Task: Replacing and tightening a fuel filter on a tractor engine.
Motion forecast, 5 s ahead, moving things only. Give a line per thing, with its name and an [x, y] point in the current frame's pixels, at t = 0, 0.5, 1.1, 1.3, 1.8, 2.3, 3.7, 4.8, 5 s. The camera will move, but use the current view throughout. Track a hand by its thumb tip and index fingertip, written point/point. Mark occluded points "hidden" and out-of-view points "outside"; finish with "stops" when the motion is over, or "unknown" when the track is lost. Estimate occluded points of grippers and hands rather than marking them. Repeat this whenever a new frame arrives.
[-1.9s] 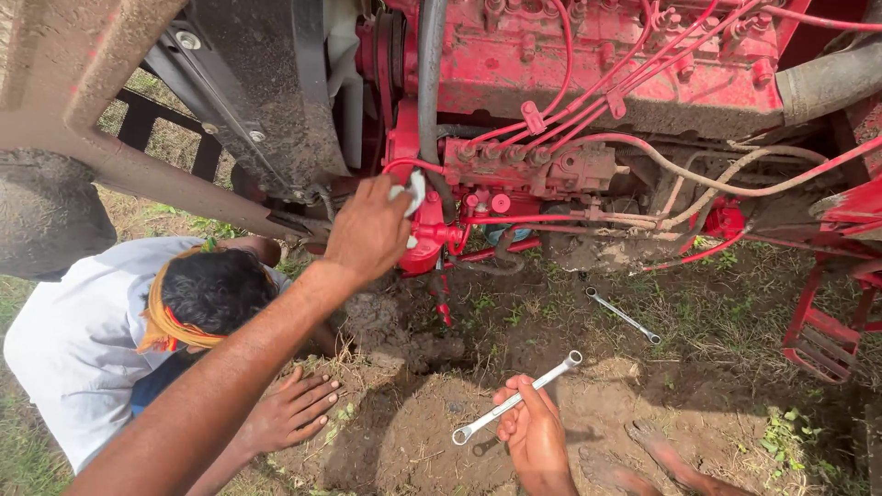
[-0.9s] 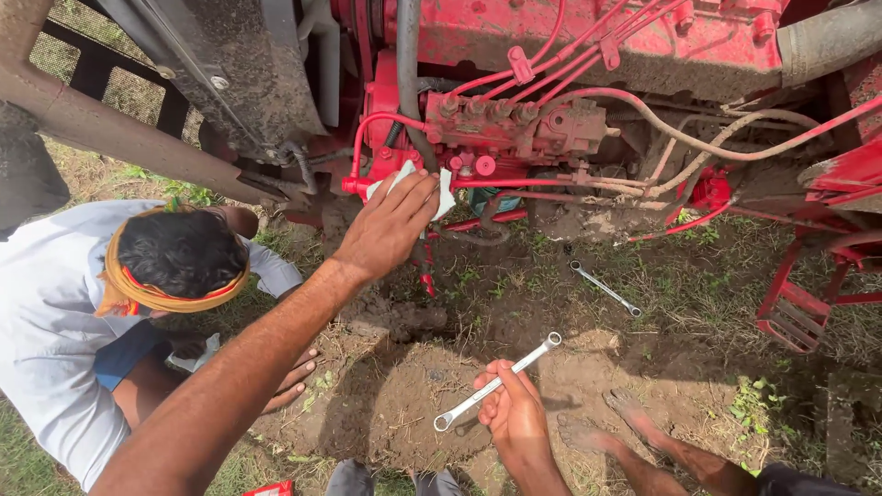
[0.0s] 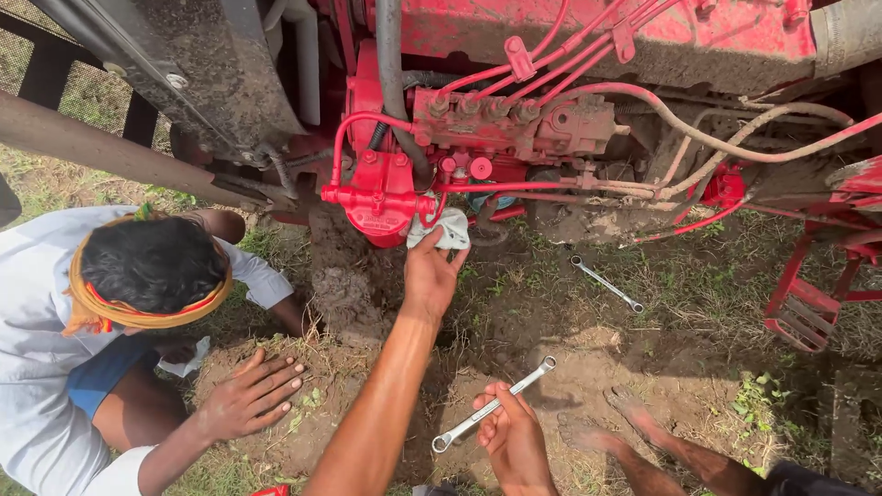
white cloth rag: [441, 230] [432, 252] [465, 290] [479, 238] [424, 173] [418, 153] [404, 343] [314, 248] [323, 253]
silver double-ended ring spanner: [493, 404] [520, 362] [440, 342] [440, 348] [396, 390] [397, 391] [351, 385] [436, 207] [444, 201]
left hand: [438, 230]/[439, 216] [428, 261]/[441, 274] [438, 287]/[458, 299] [447, 285]/[482, 302] [409, 332]/[437, 353] [416, 331]/[441, 353] [303, 353]/[322, 360] [344, 174]/[325, 166] [350, 174]/[330, 171]
right hand: [504, 387]/[492, 391] [511, 355]/[502, 354] [484, 324]/[489, 296] [487, 259]/[488, 233] [432, 184]/[416, 175] [450, 171]/[440, 155] [372, 383]/[349, 397] [380, 176]/[401, 191] [384, 166]/[405, 178]

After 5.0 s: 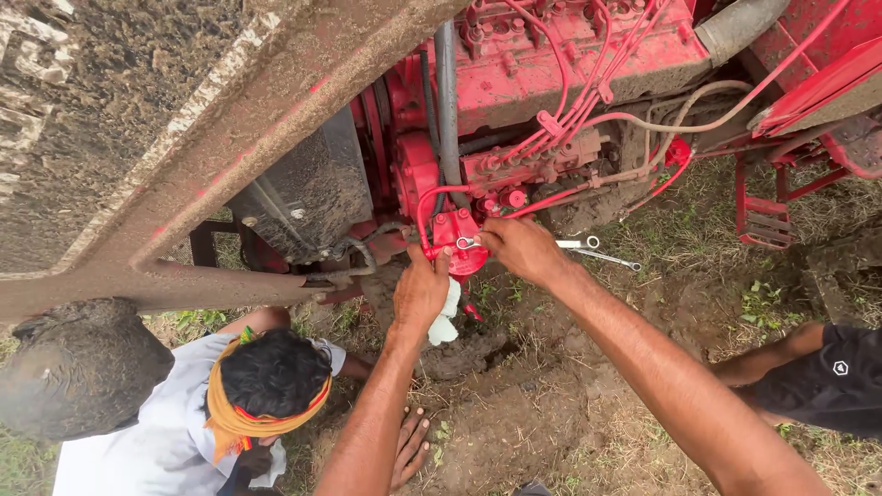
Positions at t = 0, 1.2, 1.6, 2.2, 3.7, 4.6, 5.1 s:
silver double-ended ring spanner: [528, 244] [532, 255] [543, 240] [536, 227] [541, 228] [531, 233] [537, 234]
left hand: [446, 250]/[419, 254] [453, 241]/[420, 247] [454, 244]/[422, 251] [464, 259]/[409, 247] [466, 253]/[423, 253] [468, 240]/[406, 253] [466, 242]/[414, 257]
right hand: [478, 236]/[489, 238] [526, 274]/[543, 245] [518, 230]/[522, 237] [514, 237]/[522, 226] [537, 248]/[536, 212] [533, 252]/[528, 246] [550, 219]/[532, 226]

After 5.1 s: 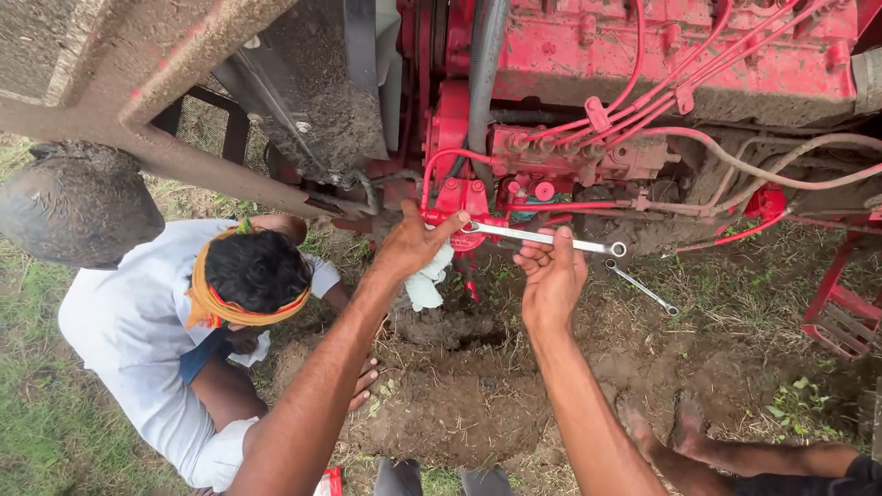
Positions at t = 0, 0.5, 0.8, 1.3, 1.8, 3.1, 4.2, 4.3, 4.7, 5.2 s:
white cloth rag: [427, 278] [432, 273] [433, 272] [440, 288] [445, 281] [438, 292] [465, 294] [452, 298] [429, 270] [436, 256]
silver double-ended ring spanner: [543, 238] [528, 201] [528, 194] [528, 192] [527, 190] [530, 208] [526, 257] [513, 276] [522, 239] [540, 230]
left hand: [462, 217]/[411, 214] [457, 213]/[412, 209] [457, 212]/[413, 214] [437, 216]/[412, 219] [439, 219]/[421, 221] [440, 218]/[418, 226] [451, 229]/[466, 239] [449, 235]/[461, 248] [445, 217]/[441, 196] [437, 209]/[438, 192]
right hand: [563, 227]/[542, 228] [549, 188]/[533, 190] [554, 189]/[544, 179] [557, 207]/[554, 181] [555, 214]/[557, 187] [549, 226]/[559, 203] [535, 247]/[518, 254] [519, 274]/[509, 285] [511, 235]/[505, 243] [506, 215]/[516, 227]

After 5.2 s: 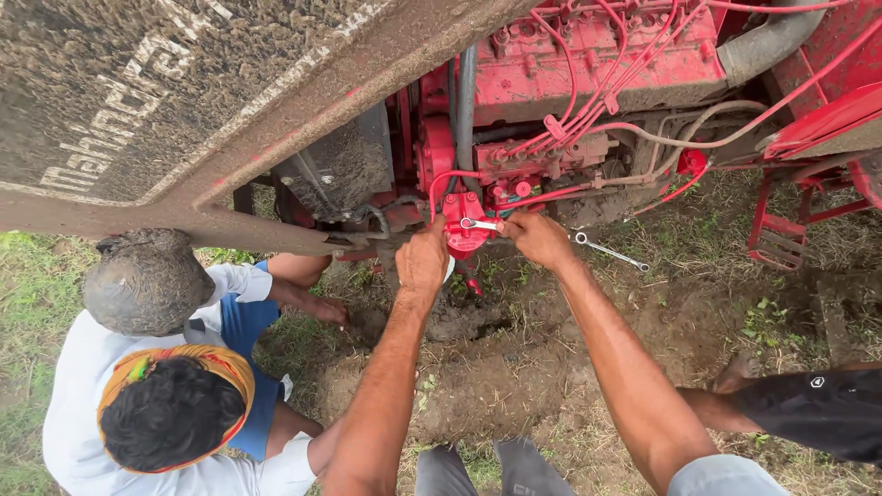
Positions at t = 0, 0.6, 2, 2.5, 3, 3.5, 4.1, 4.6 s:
white cloth rag: [448, 269] [445, 272] [446, 214] [526, 276] outside [770, 262] [727, 193] [720, 200]
silver double-ended ring spanner: [524, 230] [517, 238] [565, 307] [726, 325] outside hidden hidden hidden
left hand: [440, 232]/[437, 217] [440, 236]/[437, 226] [473, 234]/[479, 200] [528, 289]/[526, 263] outside [766, 242]/[777, 237] [730, 180]/[723, 159] [740, 177]/[738, 162]
right hand: [495, 224]/[504, 231] [493, 231]/[508, 229] [574, 303]/[559, 326] [728, 327]/[703, 308] outside outside [732, 190]/[722, 179] [732, 195]/[719, 186]

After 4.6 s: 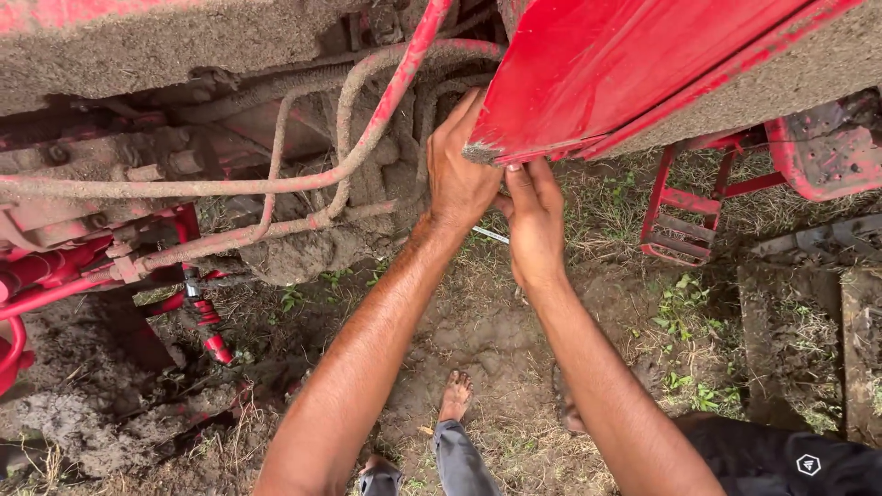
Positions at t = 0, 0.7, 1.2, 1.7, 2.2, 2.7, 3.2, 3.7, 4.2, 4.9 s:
white cloth rag: [491, 172] [470, 195] [471, 202] [448, 192] [440, 204] [448, 215] [455, 227] [452, 236] stops
left hand: [511, 122]/[503, 87] [475, 132]/[478, 131] [469, 155]/[470, 139] [439, 162]/[453, 133] [435, 171]/[447, 140] [445, 189]/[454, 143] [448, 196]/[463, 157] [447, 202]/[463, 166] [438, 207]/[453, 171] [440, 207]/[457, 174]
right hand: [517, 161]/[506, 138] [553, 131]/[524, 108] [531, 139]/[535, 117] [551, 148]/[540, 127] [552, 147]/[538, 119] [561, 145]/[533, 115] [562, 151]/[546, 127] [551, 156]/[547, 126] [555, 143]/[547, 126] [555, 139]/[548, 129]

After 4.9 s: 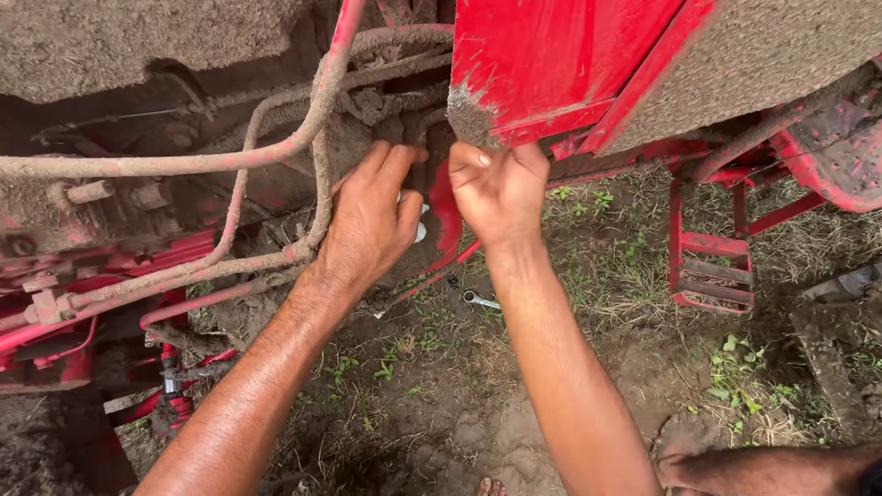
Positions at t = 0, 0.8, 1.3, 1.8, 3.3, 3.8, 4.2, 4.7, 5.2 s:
left hand: [405, 189]/[418, 152] [407, 194]/[422, 159] [410, 195]/[421, 162] [411, 197]/[424, 168] outside outside outside outside outside
right hand: [515, 113]/[505, 103] [485, 123]/[494, 122] [496, 120]/[495, 110] [514, 131]/[502, 109] outside outside outside outside outside

